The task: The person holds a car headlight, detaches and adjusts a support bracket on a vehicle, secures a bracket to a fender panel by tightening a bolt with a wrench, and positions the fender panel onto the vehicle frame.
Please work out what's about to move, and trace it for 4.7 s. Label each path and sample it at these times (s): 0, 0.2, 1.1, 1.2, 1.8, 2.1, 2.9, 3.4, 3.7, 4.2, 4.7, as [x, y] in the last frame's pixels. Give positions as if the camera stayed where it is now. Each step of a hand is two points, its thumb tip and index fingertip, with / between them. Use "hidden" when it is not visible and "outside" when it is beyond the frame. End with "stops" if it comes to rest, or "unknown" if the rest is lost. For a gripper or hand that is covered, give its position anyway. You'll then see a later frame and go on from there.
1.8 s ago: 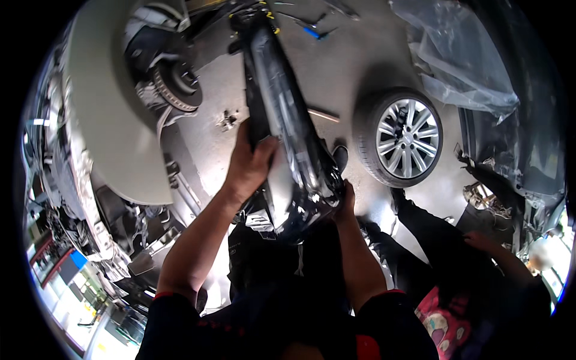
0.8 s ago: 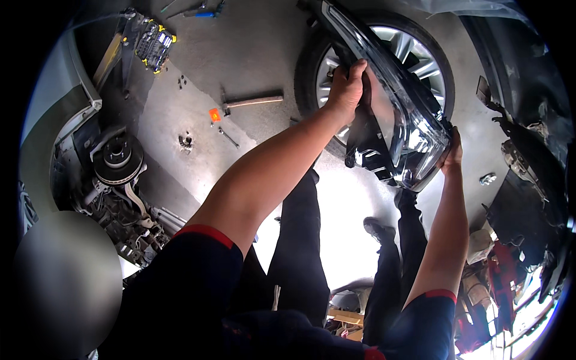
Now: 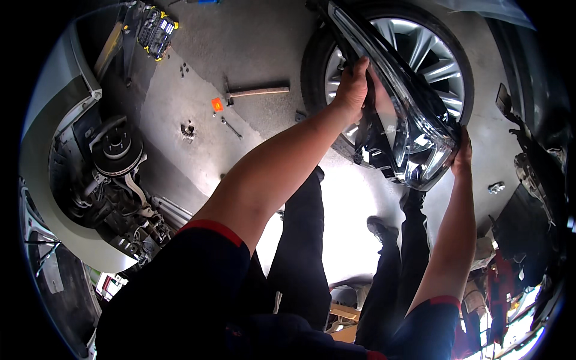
car headlight assembly: [396, 103] [390, 98] [404, 91] [360, 84] stops
beige fender panel: [40, 162] [40, 162] [40, 162] [40, 162] [40, 162] [91, 157] [102, 271] stops
left hand: [365, 58]/[372, 66] [357, 53]/[366, 60] [362, 80]/[358, 76] [318, 125]/[317, 118] [188, 245]/[190, 241] [152, 256]/[154, 249] [130, 244]/[133, 240] [130, 241]/[135, 236] [139, 252]/[144, 251] [138, 251]/[143, 255] [133, 243]/[139, 252]
right hand: [465, 126]/[451, 121] [458, 119]/[445, 114] [480, 131]/[471, 132] [467, 136]/[471, 130] [167, 223]/[169, 218] [131, 211]/[133, 201] [125, 240]/[133, 239] stops

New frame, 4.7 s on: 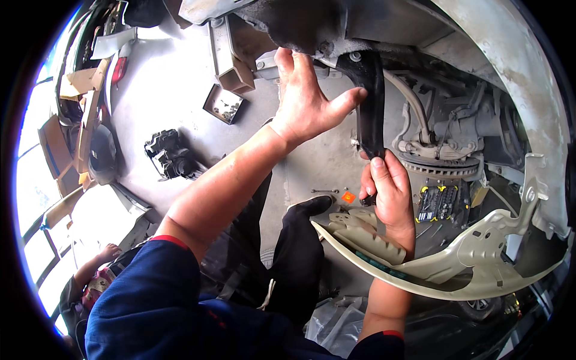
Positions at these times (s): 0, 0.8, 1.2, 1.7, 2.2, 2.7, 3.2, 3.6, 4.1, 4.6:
beige fender panel: [459, 265] [459, 265] [459, 265] [459, 265] [449, 259] stops
left hand: [354, 94]/[322, 54] [375, 95]/[348, 45] [369, 89]/[337, 35] [361, 90]/[338, 46] [366, 94]/[353, 43] [362, 90]/[336, 40] [360, 92]/[347, 46] [360, 92]/[341, 41] [361, 88]/[289, 31] [360, 85]/[291, 38]
right hand: [377, 157]/[362, 157] [376, 146]/[358, 150] [377, 149]/[356, 153] [368, 216]/[377, 194] [370, 204]/[355, 201] [374, 200]/[355, 191] [358, 198]/[350, 181] [364, 192]/[349, 179] [355, 200]/[346, 190] [360, 200]/[348, 196]

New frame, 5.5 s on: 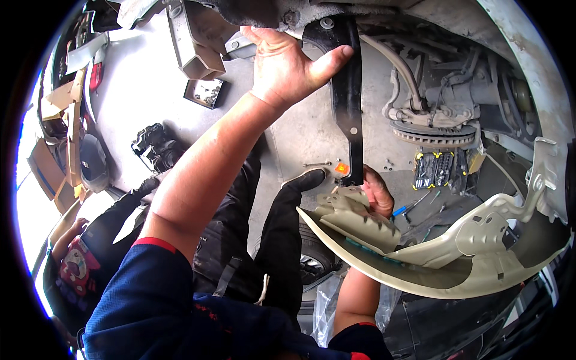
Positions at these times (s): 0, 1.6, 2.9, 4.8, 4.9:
black metal support bracket: [347, 94] [348, 102] [345, 100] [365, 96] [365, 98]
beige fender panel: [445, 256] [462, 253] [459, 247] [349, 246] [349, 246]
left hand: [344, 62]/[304, 11] [329, 53]/[299, 12] [326, 53]/[308, 21] [356, 36]/outside [356, 36]/outside
right hand: [367, 194]/[362, 170] [397, 251]/[404, 215] [408, 233]/[410, 223] [346, 82]/[365, 65] [344, 76]/[357, 57]

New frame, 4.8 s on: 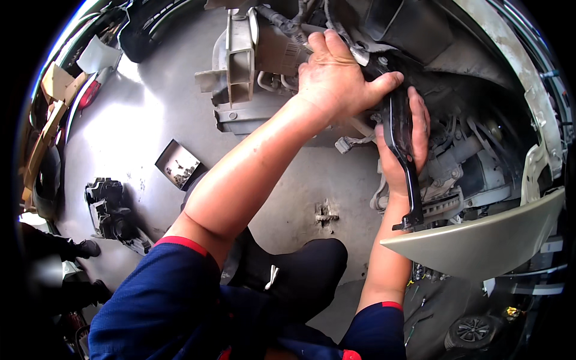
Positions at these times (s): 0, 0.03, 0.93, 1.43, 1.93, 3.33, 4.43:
black metal support bracket: [400, 139] [400, 140] [378, 104] [381, 98] [391, 127] hidden hidden
left hand: [393, 84]/[327, 39] [394, 83]/[329, 38] [336, 65]/[320, 24] [343, 50]/[341, 33] [336, 51]/[345, 34] [310, 37]/[313, 22] [297, 17]/[299, 6]
right hand: [380, 129]/[412, 96] [380, 121]/[407, 88] [403, 105]/[399, 80] [403, 106]/[401, 80] [388, 106]/[387, 81] [367, 80]/[381, 47] [278, 266]/[282, 270]

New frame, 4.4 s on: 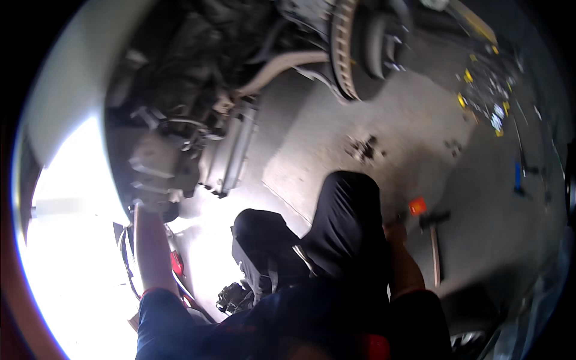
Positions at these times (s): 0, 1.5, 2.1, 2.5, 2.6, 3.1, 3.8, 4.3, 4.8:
small metal wrench: [396, 220] [134, 101] [134, 103] [136, 98] [134, 102] [141, 102] [136, 99] [138, 98] hidden
left hand: [130, 148]/[124, 146] [145, 130]/[137, 127] [145, 131]/[137, 128] [144, 129]/[135, 126] [145, 129]/[135, 126] [145, 129]/[137, 127] [145, 126]/[136, 124] [142, 133]/[136, 132] [133, 136]/[128, 135]
right hand: [376, 223]/[386, 221] [140, 87]/[131, 99] [139, 84]/[130, 100] [143, 87]/[133, 99] [140, 89]/[128, 102] [144, 88]/[140, 96] [139, 83]/[132, 94] [145, 80]/[137, 91] [129, 93]/[122, 96]

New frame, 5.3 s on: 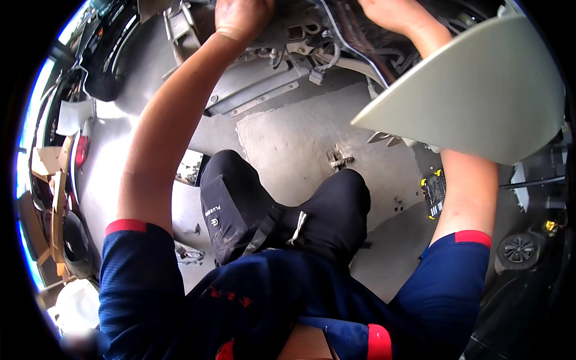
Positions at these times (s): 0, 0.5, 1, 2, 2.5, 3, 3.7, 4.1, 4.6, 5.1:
right hand: outside outside outside [332, 35]/outside [343, 34]/outside [358, 2]/outside outside outside outside outside

